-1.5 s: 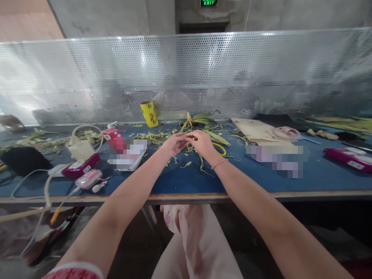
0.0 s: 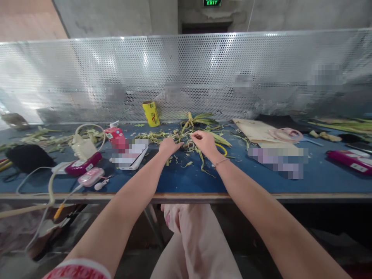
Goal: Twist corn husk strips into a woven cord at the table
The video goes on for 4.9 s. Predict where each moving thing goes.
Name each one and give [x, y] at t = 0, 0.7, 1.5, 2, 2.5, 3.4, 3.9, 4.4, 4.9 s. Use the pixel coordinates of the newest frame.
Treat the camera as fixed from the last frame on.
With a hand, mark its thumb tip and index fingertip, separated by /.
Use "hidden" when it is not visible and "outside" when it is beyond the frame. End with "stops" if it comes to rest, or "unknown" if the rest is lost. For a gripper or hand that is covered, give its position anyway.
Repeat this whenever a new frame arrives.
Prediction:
left hand: [183, 144]/[174, 144] [171, 135]/[172, 136] [169, 147]/[169, 144] [174, 137]/[177, 134] [187, 140]/[190, 139] [192, 139]/[189, 135] [191, 138]/[189, 135] [192, 135]/[188, 136] [190, 133]/[187, 136]

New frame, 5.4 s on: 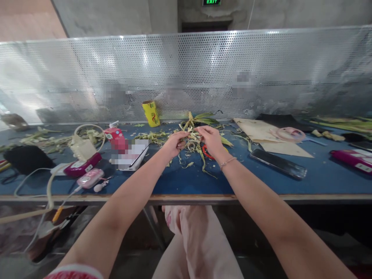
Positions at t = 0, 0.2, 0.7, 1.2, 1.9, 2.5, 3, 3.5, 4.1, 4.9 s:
left hand: [190, 134]/[188, 135] [189, 134]/[189, 135] [191, 137]/[192, 136] [191, 139]/[188, 140] [190, 139]/[187, 140] [194, 139]/[192, 141] [192, 140]/[192, 142] [193, 140]/[191, 139] [196, 141]/[193, 137] [194, 138]/[192, 139]
right hand: [198, 128]/[194, 129] [192, 134]/[191, 131] [191, 137]/[189, 136] [193, 138]/[191, 139] [194, 138]/[194, 141] [193, 138]/[194, 142] [194, 139]/[197, 144] stops

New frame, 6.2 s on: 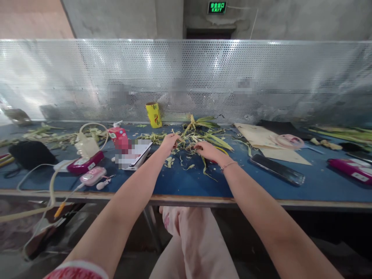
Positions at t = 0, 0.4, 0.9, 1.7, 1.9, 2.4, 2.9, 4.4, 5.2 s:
twisted corn husk strips: [176, 137] [170, 135] [171, 133] [176, 135] [179, 139] [179, 136] [181, 137] [183, 135] [183, 135]
small bundle of brown twine: hidden [194, 148] [195, 149] [196, 150] [199, 156] [197, 156] [197, 156] [197, 154] [203, 162]
left hand: [181, 138]/[178, 138] [176, 134]/[172, 135] [176, 135]/[172, 136] [181, 138]/[179, 138] [184, 139]/[183, 139] [182, 135]/[185, 134] stops
right hand: [198, 151]/[194, 149] [205, 150]/[201, 149] [190, 150]/[186, 146] [194, 148]/[194, 151] [195, 141]/[194, 144] [189, 152]/[187, 153] [190, 150]/[189, 152] [196, 147]/[196, 149] [205, 140]/[207, 142]

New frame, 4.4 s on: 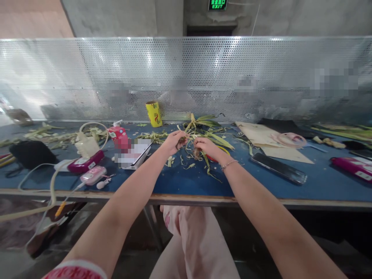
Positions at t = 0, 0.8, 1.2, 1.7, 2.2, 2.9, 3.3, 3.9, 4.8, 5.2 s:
twisted corn husk strips: [183, 134] [183, 134] [186, 134] [189, 136] [191, 138] stops
small bundle of brown twine: [198, 153] [203, 161] stops
left hand: [186, 134]/[186, 135] [186, 135]/[184, 135] [187, 134]/[187, 135] [191, 138]/[189, 139] [193, 140]/[190, 141] [191, 143]/[190, 144] [193, 137]/[191, 138] stops
right hand: [196, 146]/[196, 148] [205, 139]/[208, 141] [199, 141]/[203, 145] [195, 135]/[196, 142] [193, 139]/[195, 143] [194, 139]/[194, 143] [195, 140]/[197, 144] [195, 139]/[195, 139] stops

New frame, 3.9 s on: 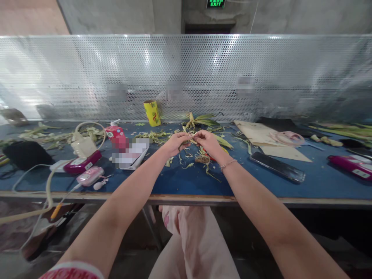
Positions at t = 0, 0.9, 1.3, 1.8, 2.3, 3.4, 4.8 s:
left hand: [193, 137]/[191, 138] [194, 140]/[193, 140] [192, 139]/[191, 138] [192, 138]/[189, 138] [190, 137]/[188, 137] [194, 139]/[189, 139] [192, 146]/[192, 144]
right hand: [194, 138]/[194, 138] [194, 136]/[195, 136] [193, 137]/[194, 137] [193, 138]/[191, 138] [192, 144]/[188, 130] [194, 134]/[197, 132] [195, 140]/[191, 142]

